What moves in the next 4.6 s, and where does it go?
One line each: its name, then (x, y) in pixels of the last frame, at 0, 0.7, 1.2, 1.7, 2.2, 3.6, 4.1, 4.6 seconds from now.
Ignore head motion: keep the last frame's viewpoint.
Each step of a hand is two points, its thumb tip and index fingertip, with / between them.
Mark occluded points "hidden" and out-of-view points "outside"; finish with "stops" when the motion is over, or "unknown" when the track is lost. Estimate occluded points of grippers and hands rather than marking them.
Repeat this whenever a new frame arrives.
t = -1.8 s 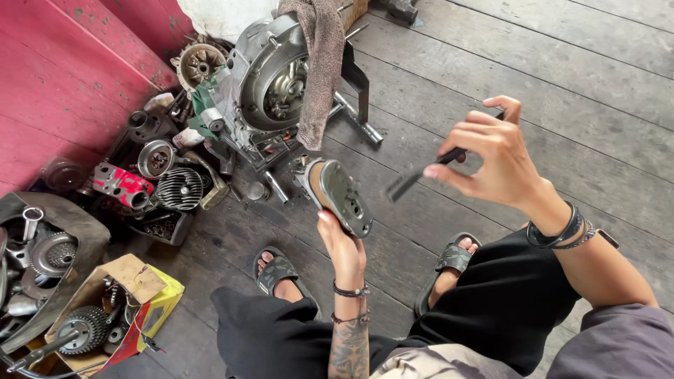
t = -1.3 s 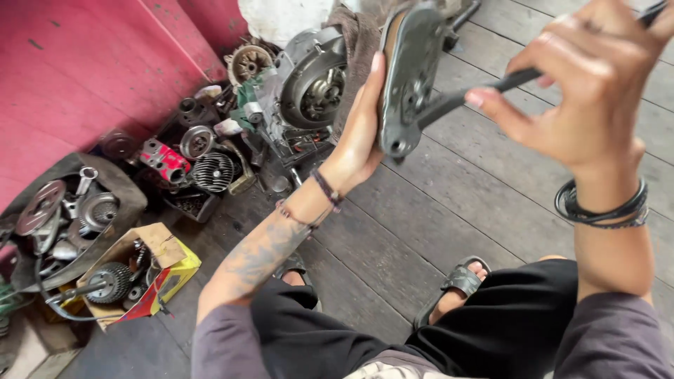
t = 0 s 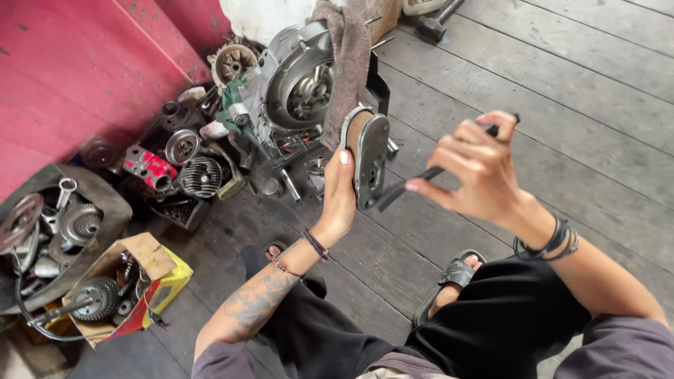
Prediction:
oval metal air filter: (365, 156) (361, 154) (367, 154) (374, 149) (369, 151) (380, 151) stops
black wire brush: (442, 167) (443, 161) (437, 162) (460, 153) (469, 153) (459, 159) stops
left hand: (342, 154)/(368, 139) (337, 144)/(363, 134) (345, 145)/(369, 138) (348, 147)/(365, 122) (345, 156)/(368, 144) (353, 143)/(381, 156) (357, 144)/(376, 161) (355, 146)/(378, 123)
right hand: (405, 183)/(434, 170) (409, 170)/(435, 163) (408, 167)/(433, 162) (421, 169)/(463, 155) (427, 166)/(463, 155) (413, 169)/(458, 163) (412, 172)/(458, 165) (416, 169)/(463, 165)

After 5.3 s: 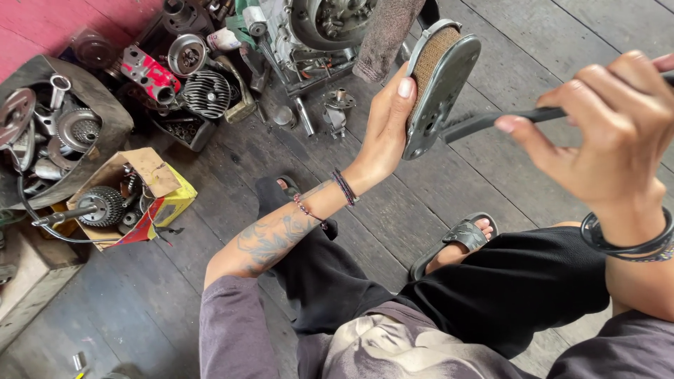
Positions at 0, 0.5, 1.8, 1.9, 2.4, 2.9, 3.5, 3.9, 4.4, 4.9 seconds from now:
oval metal air filter: (439, 87) (438, 88) (408, 67) (410, 70) (411, 69) (402, 68) (406, 69) (404, 70) (403, 76) (414, 76)
black wire brush: (548, 114) (542, 121) (449, 145) (445, 156) (452, 152) (448, 141) (451, 139) (454, 130) (524, 102) (500, 138)
left hand: (407, 81)/(440, 55) (406, 83)/(438, 55) (388, 98)/(368, 58) (390, 102)/(373, 55) (389, 97)/(375, 51) (382, 92)/(364, 50) (385, 92)/(368, 57) (381, 90)/(367, 57) (361, 66)/(420, 53) (373, 59)/(440, 62)
right hand: (496, 120)/(553, 115) (483, 129)/(535, 121) (451, 159)/(440, 165) (448, 171)/(438, 174) (457, 163)/(451, 167) (449, 156)/(444, 161) (451, 156)/(446, 160) (452, 146)/(449, 146) (536, 96)/(517, 100) (516, 149)/(514, 129)

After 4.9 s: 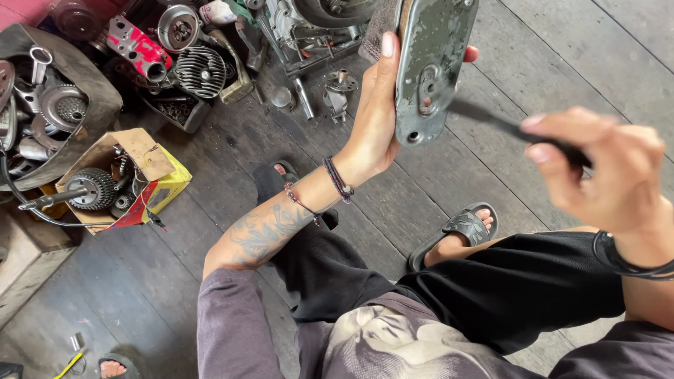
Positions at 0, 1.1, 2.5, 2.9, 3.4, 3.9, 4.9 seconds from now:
oval metal air filter: (433, 61) (442, 65) (465, 79) (458, 73) (468, 84) (457, 79) (461, 80)
black wire brush: (518, 132) (503, 162) (544, 138) (546, 120) (538, 140) (531, 137) (570, 123)
left hand: (388, 40)/(462, 45) (402, 48)/(453, 64) (426, 63)/(469, 62) (414, 65)/(458, 59) (427, 76)/(450, 56) (414, 69)/(457, 65) (420, 87)/(457, 57)
right hand: (536, 144)/(535, 122) (521, 165)/(507, 164) (496, 152)/(544, 129) (506, 130)/(552, 125) (492, 150)/(539, 133) (484, 145)/(531, 141) (533, 123)/(580, 128)

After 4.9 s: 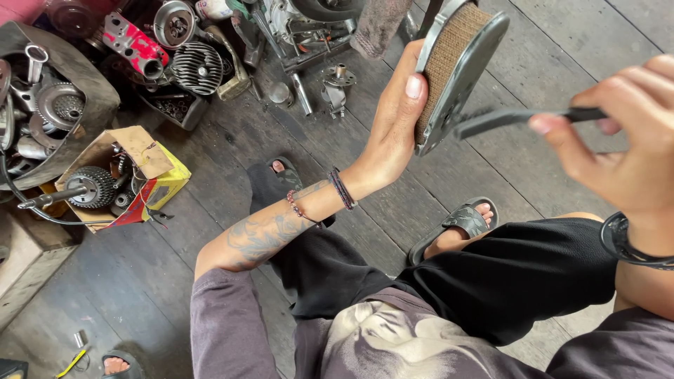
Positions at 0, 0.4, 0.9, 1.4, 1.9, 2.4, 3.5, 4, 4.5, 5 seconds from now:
oval metal air filter: (456, 72) (480, 74) (475, 77) (473, 78) (469, 77) (438, 80) (350, 80) (347, 69) (406, 70) (383, 77)
black wire brush: (569, 115) (559, 122) (567, 117) (567, 117) (545, 125) (531, 115) (444, 94) (427, 79) (471, 94) (456, 90)
left hand: (414, 79)/(453, 48) (445, 83)/(477, 59) (441, 83)/(473, 68) (440, 85)/(470, 57) (433, 84)/(466, 59) (404, 75)/(435, 69) (311, 62)/(360, 74) (312, 50)/(354, 69) (377, 43)/(412, 66) (351, 51)/(396, 68)
right hand: (531, 115)/(579, 120) (507, 134)/(556, 113) (529, 127)/(590, 104) (529, 125)/(592, 111) (495, 134)/(563, 127) (480, 127)/(533, 120) (406, 115)/(447, 97) (401, 113)/(422, 77) (435, 119)/(465, 98) (421, 118)/(447, 93)

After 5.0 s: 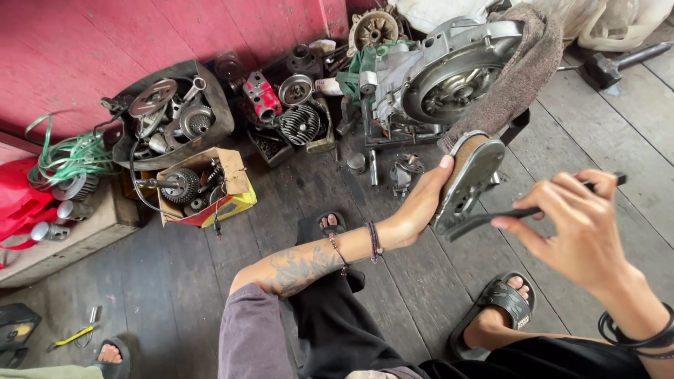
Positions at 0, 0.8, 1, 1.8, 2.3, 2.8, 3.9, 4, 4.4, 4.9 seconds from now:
oval metal air filter: (468, 182) (401, 174) (393, 176) (398, 172) (412, 171) (412, 169) (410, 159) (411, 162) (402, 145) (434, 155)
black wire brush: (529, 211) (467, 188) (463, 188) (494, 176) (493, 182) (505, 185) (469, 194) (472, 184) (447, 228) (462, 228)
left hand: (449, 157)/(478, 179) (380, 155)/(411, 165) (370, 160)/(402, 160) (375, 159)/(407, 157) (392, 157)/(417, 146) (388, 155)/(417, 151) (382, 158)/(401, 137) (381, 163)/(408, 137) (374, 152)/(399, 128) (408, 162)/(422, 124)
right hand: (492, 223)/(520, 211) (439, 203)/(464, 187) (432, 204)/(458, 188) (455, 180)/(490, 179) (457, 191)/(485, 182) (468, 191)/(496, 184) (458, 194)/(455, 192) (477, 183)/(451, 188) (455, 235)/(443, 238) (465, 241)/(456, 242)

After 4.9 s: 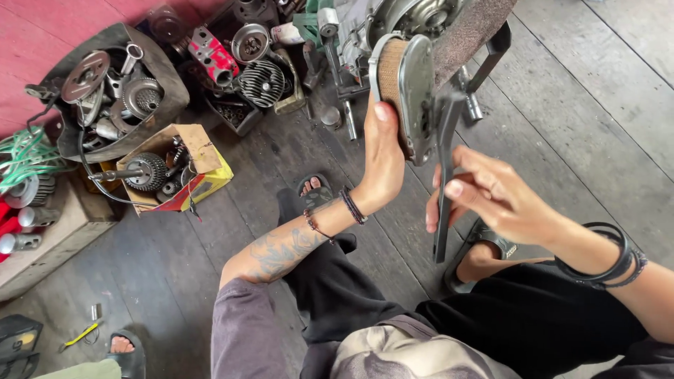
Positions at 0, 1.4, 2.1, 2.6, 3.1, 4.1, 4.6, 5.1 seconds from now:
oval metal air filter: (406, 95) (436, 107) (440, 109) (425, 105) (443, 114) (449, 117) (446, 114) (441, 114)
black wire brush: (445, 176) (463, 185) (488, 162) (523, 177) (530, 177) (528, 187) (545, 171) (531, 182)
left hand: (376, 108)/(390, 59) (409, 117)/(411, 76) (412, 117)/(416, 75) (399, 110)/(416, 68) (417, 117)/(432, 76) (423, 115)/(445, 79) (416, 118)/(435, 73) (411, 118)/(427, 72)
right hand: (449, 189)/(440, 192) (467, 202)/(460, 207) (486, 173)/(481, 175) (539, 181)/(537, 162) (545, 186)/(542, 182) (540, 190)/(549, 200) (560, 173)/(558, 172) (540, 181)/(538, 176)

